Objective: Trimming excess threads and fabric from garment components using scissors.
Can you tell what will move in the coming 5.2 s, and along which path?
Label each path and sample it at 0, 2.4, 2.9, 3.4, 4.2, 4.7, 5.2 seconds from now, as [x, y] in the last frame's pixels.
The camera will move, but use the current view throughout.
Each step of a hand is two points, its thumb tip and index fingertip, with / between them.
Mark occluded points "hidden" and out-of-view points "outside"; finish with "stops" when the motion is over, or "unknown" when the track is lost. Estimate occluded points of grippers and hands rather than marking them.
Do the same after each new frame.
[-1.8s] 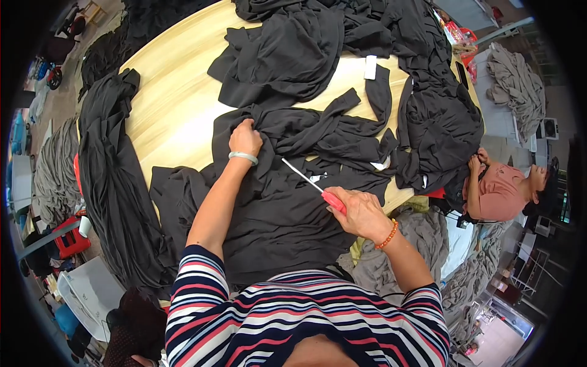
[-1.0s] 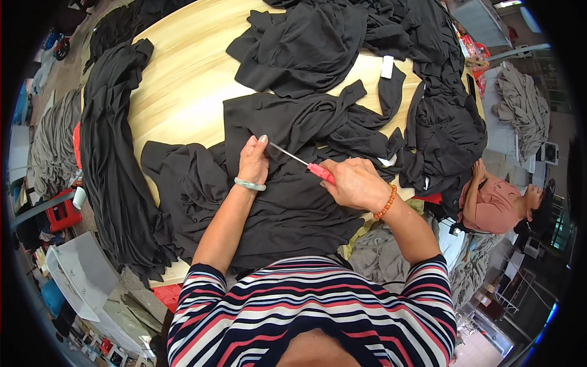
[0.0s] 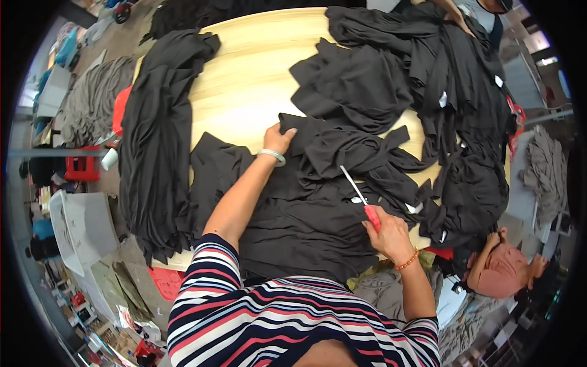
red air blow gun with metal nozzle: [371, 213] [356, 199] [329, 240] [360, 210] [416, 210] [396, 196] [405, 213]
black long-sleeved garment: [341, 151] [110, 157] [152, 133] stops
black long-sleeved garment: [303, 229] [303, 229] [291, 219] [301, 210] [308, 210] [315, 205] [320, 212]
black long-sleeved garment: [353, 84] [353, 84] [353, 84] [353, 84] [353, 84] [353, 84] [336, 98]
left hand: [293, 130]/[286, 126] [47, 101]/[52, 95] [242, 254]/[245, 227] [229, 234]/[228, 217] [209, 246]/[211, 234] [281, 164]/[259, 137] [328, 114]/[317, 70]
right hand: [367, 222]/[370, 207] [347, 210]/[354, 192] [331, 253]/[336, 231] [365, 217]/[364, 208] [412, 219]/[414, 204] [391, 204]/[396, 188] [399, 216]/[403, 202]

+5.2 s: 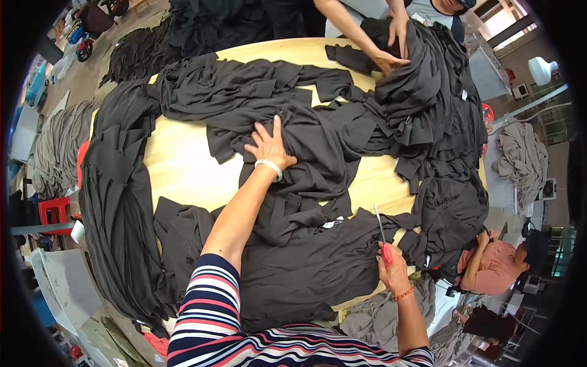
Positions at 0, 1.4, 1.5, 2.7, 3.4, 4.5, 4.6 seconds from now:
red air blow gun with metal nozzle: [386, 252] [341, 247] [344, 246] [245, 241] [389, 264] [336, 344] [336, 344]
black long-sleeved garment: [298, 147] [288, 245] stops
black long-sleeved garment: [225, 87] [225, 87] [225, 87] [262, 314] [317, 315] [299, 302] [302, 303]
left hand: [292, 163]/[274, 116] [212, 283]/[218, 251] [214, 253]/[217, 218] [238, 302]/[216, 283] [267, 314]/[255, 291] [263, 296]/[258, 286] [261, 300]/[256, 289]
right hand: [380, 256]/[382, 243] [335, 256]/[332, 240] [336, 256]/[335, 239] [263, 273]/[271, 249] [385, 271]/[392, 267] [337, 352]/[342, 345] [337, 352]/[342, 345]

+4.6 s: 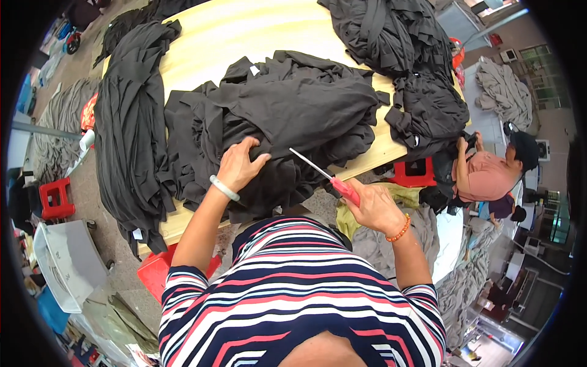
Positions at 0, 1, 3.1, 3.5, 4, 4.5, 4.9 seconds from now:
red air blow gun with metal nozzle: [342, 188] [322, 204] hidden [466, 102] [298, 152] [379, 46] [350, 115]
black long-sleeved garment: [283, 124] [283, 124] [283, 124] [283, 124] [260, 146] [268, 106] [288, 120]
black long-sleeved garment: [298, 108] [297, 120] [356, 95] [411, 95] [424, 103] stops
left hand: [262, 150]/[257, 141] [260, 169]/[255, 163] [322, 154]/[333, 148] [270, 151]/[267, 132] [189, 134]/[189, 133] [203, 105]/[193, 92] [268, 168]/[269, 136]
right hand: [346, 201]/[349, 190] [330, 216]/[331, 209] [376, 128]/[381, 114] [453, 101]/[452, 106] [302, 161]/[295, 142] [357, 55]/[357, 58] [342, 127]/[341, 108]

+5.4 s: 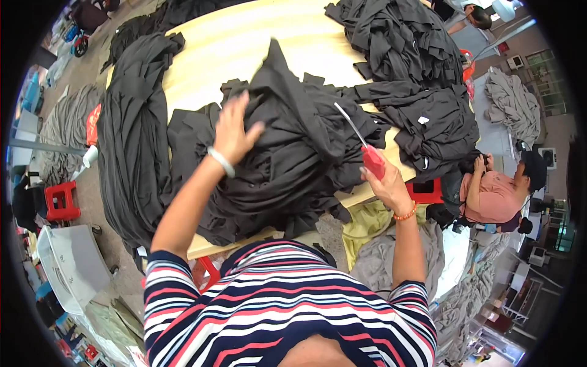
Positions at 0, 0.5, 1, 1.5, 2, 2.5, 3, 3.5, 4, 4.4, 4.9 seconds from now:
red air blow gun with metal nozzle: [372, 161] [366, 156] [340, 201] [337, 200] [336, 203] [335, 222] [329, 228] [305, 196] [376, 163] [413, 145] [328, 205]
black long-sleeved garment: [284, 133] [289, 132] [309, 131] [309, 131] [299, 136] [294, 143] [294, 144] [331, 139] [429, 109] [430, 118] [430, 118]
left hand: [260, 126]/[246, 98] [294, 177]/[298, 168] [288, 160]/[297, 140] [273, 171]/[281, 149] [259, 170]/[257, 154] [262, 141]/[274, 143] [257, 135]/[276, 136] [274, 163]/[287, 150] [392, 206]/[406, 198] [301, 191]/[302, 173] [267, 208]/[263, 183]
right hand: [365, 169]/[367, 148] [361, 167]/[363, 142] [350, 213]/[348, 193] [339, 216]/[340, 194] [341, 216]/[339, 190] [338, 240]/[336, 222] [339, 239]/[336, 220] [324, 207]/[317, 187] [468, 137]/[463, 130] [404, 151]/[405, 152] [338, 211]/[323, 189]

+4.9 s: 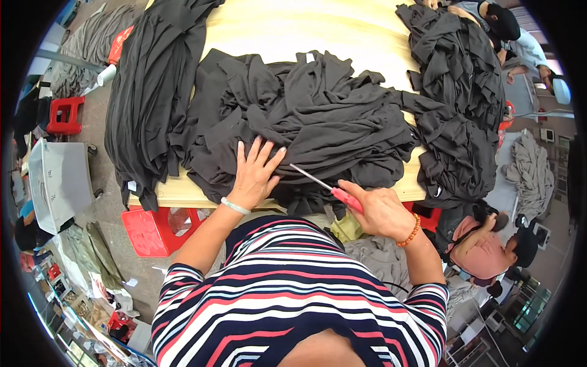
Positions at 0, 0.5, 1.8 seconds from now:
red air blow gun with metal nozzle: [344, 197] [326, 199] [306, 180]
left hand: [278, 177]/[284, 151] [259, 158]/[254, 137] [264, 143]/[265, 148]
right hand: [352, 206]/[344, 180] [335, 209]/[328, 178] [319, 202]/[327, 194]

